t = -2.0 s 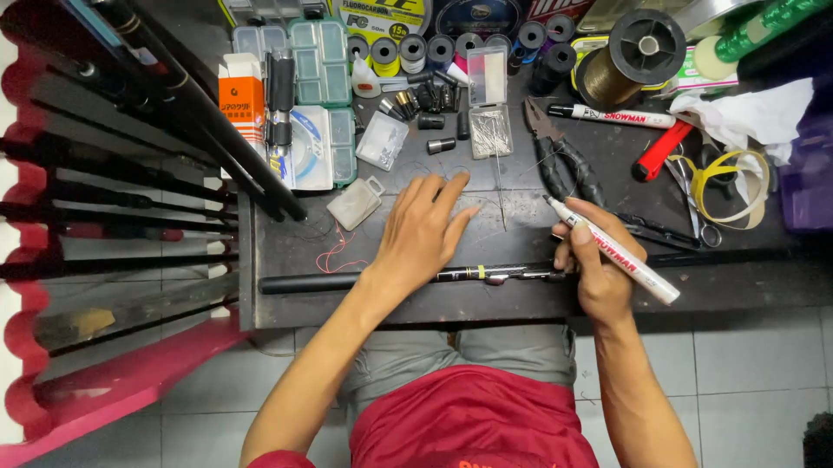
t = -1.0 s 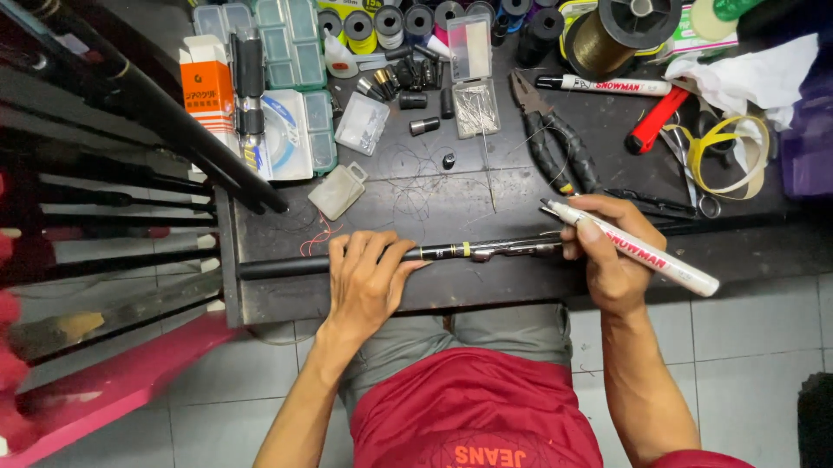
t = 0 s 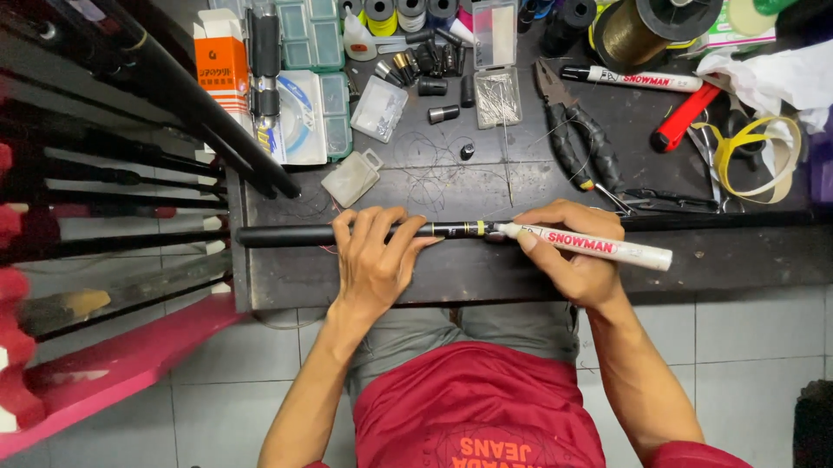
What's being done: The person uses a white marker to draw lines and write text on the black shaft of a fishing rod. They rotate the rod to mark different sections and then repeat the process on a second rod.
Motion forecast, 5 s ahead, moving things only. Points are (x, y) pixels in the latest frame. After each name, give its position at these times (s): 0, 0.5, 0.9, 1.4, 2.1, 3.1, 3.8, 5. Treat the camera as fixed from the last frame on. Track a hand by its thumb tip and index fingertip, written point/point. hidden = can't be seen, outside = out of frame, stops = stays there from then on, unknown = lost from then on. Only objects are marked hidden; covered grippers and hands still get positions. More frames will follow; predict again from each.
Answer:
white marker pen: (586, 244) (568, 243) (561, 246) stops
right hand: (519, 233)/(515, 221) (503, 228)/(500, 218) (504, 226)/(500, 226) (499, 223)/(496, 228) (495, 222)/(492, 230) (502, 224)/(500, 234) stops

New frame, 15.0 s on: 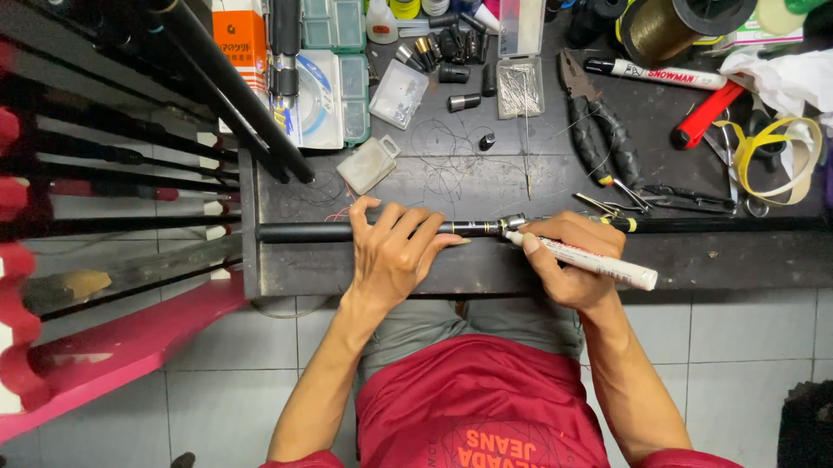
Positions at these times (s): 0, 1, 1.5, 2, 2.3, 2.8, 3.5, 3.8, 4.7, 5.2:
right hand: (523, 233)/(520, 239) (530, 233)/(531, 225) (522, 230)/(523, 230) (524, 231)/(523, 231) (526, 233)/(525, 236) (531, 228)/(529, 227) (525, 230)/(526, 232) stops

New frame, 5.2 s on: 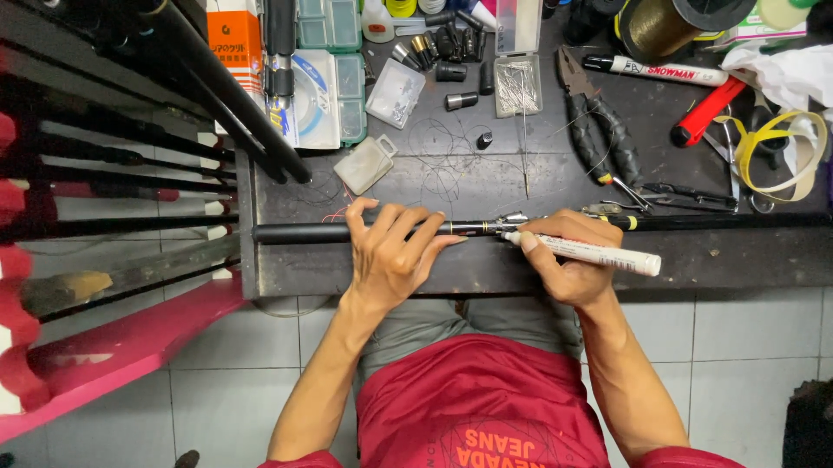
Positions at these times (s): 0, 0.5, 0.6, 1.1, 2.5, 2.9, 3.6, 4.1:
white marker pen: (583, 252) (616, 270) (627, 275) (665, 294) (641, 229) (632, 228) stops
black fishing rod: (497, 227) (510, 239) (516, 242) (532, 245) (539, 202) stops
left hand: (460, 234)/(442, 218) (469, 246)/(450, 229) (473, 248)/(455, 232) (487, 251)/(465, 232) (496, 209)/(476, 193) stops
right hand: (521, 231)/(519, 235) (549, 246)/(543, 241) (555, 252)/(550, 245) (587, 268)/(578, 254) (569, 207)/(565, 204) (565, 204)/(561, 202) stops

